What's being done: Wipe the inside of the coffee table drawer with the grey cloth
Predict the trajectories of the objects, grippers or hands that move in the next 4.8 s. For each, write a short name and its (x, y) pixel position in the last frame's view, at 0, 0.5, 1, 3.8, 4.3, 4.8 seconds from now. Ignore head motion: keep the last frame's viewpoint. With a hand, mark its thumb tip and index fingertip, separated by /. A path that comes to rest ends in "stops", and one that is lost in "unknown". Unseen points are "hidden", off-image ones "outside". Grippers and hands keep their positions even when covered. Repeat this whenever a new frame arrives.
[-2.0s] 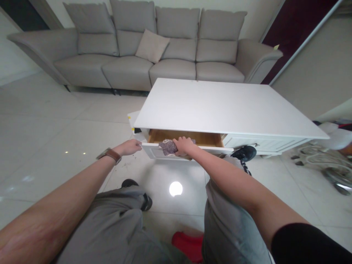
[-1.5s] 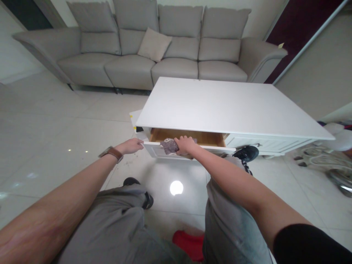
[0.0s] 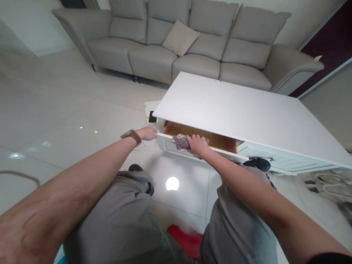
grey patterned cloth: (186, 142) (163, 136) (204, 147) (240, 162) (210, 159) (207, 163)
left hand: (156, 137)/(156, 137) (152, 134)/(152, 132) (160, 140)/(163, 136) (162, 143)/(165, 138) stops
right hand: (187, 149)/(187, 137) (164, 137)/(161, 130) (209, 157)/(205, 144) (236, 158)/(237, 154) (209, 156)/(209, 154) (206, 161)/(205, 159)

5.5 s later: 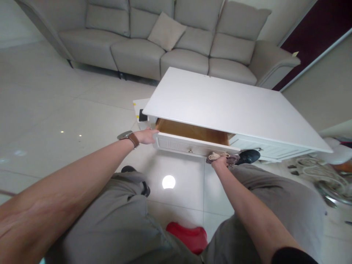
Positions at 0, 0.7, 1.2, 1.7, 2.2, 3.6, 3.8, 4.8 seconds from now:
grey patterned cloth: (195, 149) (187, 138) (173, 139) (175, 138) (179, 139) stops
left hand: (154, 141)/(159, 134) (154, 141)/(159, 133) (154, 140)/(158, 132) (159, 138)/(159, 121) (173, 148)/(179, 132) (173, 146)/(178, 132) (173, 146)/(178, 132) (180, 152)/(188, 133)

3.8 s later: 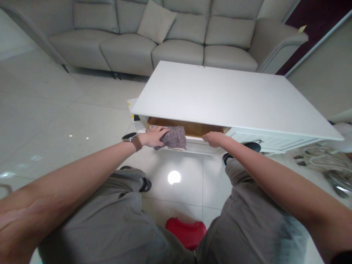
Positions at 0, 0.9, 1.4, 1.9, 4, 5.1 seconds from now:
grey patterned cloth: (171, 136) (173, 137) (174, 137) (144, 129) hidden (205, 157)
left hand: (164, 144)/(170, 129) (172, 151)/(180, 130) (177, 145)/(182, 132) (144, 136)/(140, 126) unknown

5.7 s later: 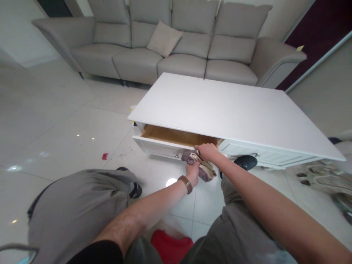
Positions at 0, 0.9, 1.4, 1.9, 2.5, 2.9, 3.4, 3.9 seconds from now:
grey patterned cloth: (200, 164) (171, 134) (151, 113) (174, 130) (199, 106) (202, 115) stops
right hand: (200, 153)/(196, 150) (202, 151)/(196, 149) (187, 138)/(184, 138) (182, 133)/(183, 122) (204, 112)/(210, 107) (213, 122)/(216, 117) (196, 155)/(198, 157) (195, 154)/(196, 155)

